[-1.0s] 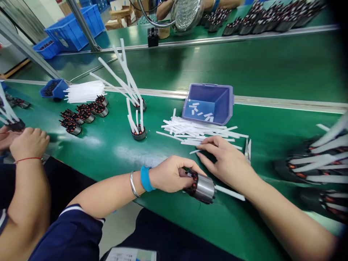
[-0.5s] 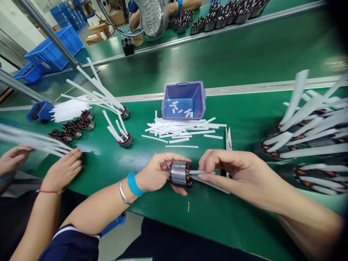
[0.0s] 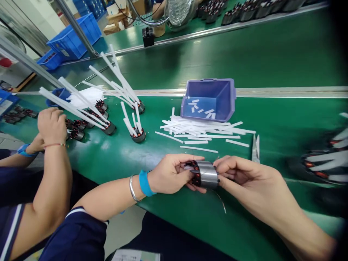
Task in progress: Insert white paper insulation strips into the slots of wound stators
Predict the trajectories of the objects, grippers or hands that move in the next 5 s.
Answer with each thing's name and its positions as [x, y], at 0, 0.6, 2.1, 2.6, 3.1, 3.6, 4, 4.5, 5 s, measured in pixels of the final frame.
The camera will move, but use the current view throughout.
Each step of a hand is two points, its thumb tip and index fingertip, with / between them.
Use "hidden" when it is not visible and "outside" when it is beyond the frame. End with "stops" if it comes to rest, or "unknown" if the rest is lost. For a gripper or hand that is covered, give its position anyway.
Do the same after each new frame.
wound metal stator: [204, 175] [208, 183] [205, 172] [205, 181] [207, 188] [197, 180] [193, 169] [200, 170] [206, 175]
white paper insulation strip: hidden hidden [232, 173] [231, 178] [231, 182] [230, 187] [215, 176] [224, 173] hidden
white paper insulation strip: [199, 149] [199, 149] [199, 149] [199, 149] [199, 149] [209, 146] [242, 170] [226, 163] [221, 165]
left hand: [205, 180]/[206, 160] [200, 183]/[199, 172] [204, 181]/[207, 157] [192, 181]/[202, 172] [198, 187]/[207, 179] [206, 181]/[207, 167] [194, 176]/[204, 155] [186, 178]/[206, 155] [199, 179]/[207, 158]
right hand: [207, 174]/[217, 175] [204, 183]/[215, 185] [210, 176]/[215, 174] [201, 181]/[214, 186] [210, 178]/[229, 188] [211, 149]/[211, 154] [228, 175]/[231, 177] [223, 167]/[230, 161] [207, 178]/[214, 169]

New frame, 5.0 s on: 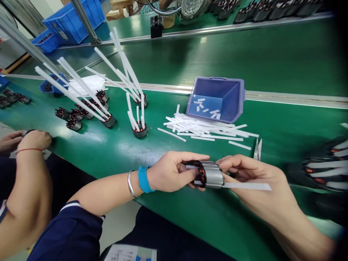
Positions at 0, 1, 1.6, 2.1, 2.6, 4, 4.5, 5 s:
wound metal stator: [209, 175] [207, 179] [208, 183] [201, 175] [182, 164] hidden hidden [192, 160]
white paper insulation strip: [227, 166] [218, 169] [216, 171] [219, 168] [214, 165] hidden hidden hidden
white paper insulation strip: hidden hidden hidden hidden [202, 145] [212, 169] [227, 156] [223, 161]
left hand: [201, 178]/[210, 157] [196, 177]/[211, 167] [199, 181]/[212, 170] [190, 170]/[201, 164] [200, 169]/[192, 157] unknown
right hand: [211, 178]/[218, 169] [215, 171]/[220, 175] [205, 175]/[207, 181] [213, 160]/[210, 160] [203, 146]/[204, 149] [197, 176]/[205, 166] [238, 184]/[212, 159] [217, 167]/[215, 161]

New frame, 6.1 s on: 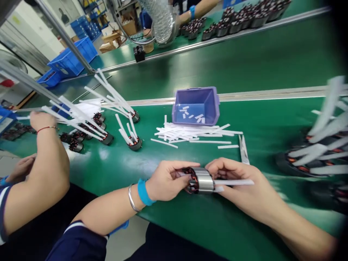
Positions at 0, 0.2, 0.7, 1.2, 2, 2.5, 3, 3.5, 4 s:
wound metal stator: [201, 181] [199, 182] [200, 186] [193, 182] [187, 176] [198, 178] [194, 181] [203, 187] [200, 181]
white paper insulation strip: [228, 146] [228, 146] [228, 146] [230, 147] [217, 175] [228, 175] [213, 170] [228, 171] [230, 169]
left hand: [197, 181]/[201, 166] [191, 181]/[199, 170] [191, 185]/[195, 181] [189, 183]/[196, 172] [196, 179]/[196, 169] [189, 182]/[197, 165] [187, 185]/[191, 176] [193, 184]/[201, 176] [192, 183]/[199, 175]
right hand: [205, 183]/[210, 179] [198, 183]/[200, 178] [198, 187]/[206, 188] [224, 153]/[226, 151] [214, 179]/[207, 182] [202, 176]/[208, 177] [198, 179]/[199, 178] [197, 181]/[205, 186] [203, 174]/[212, 184]

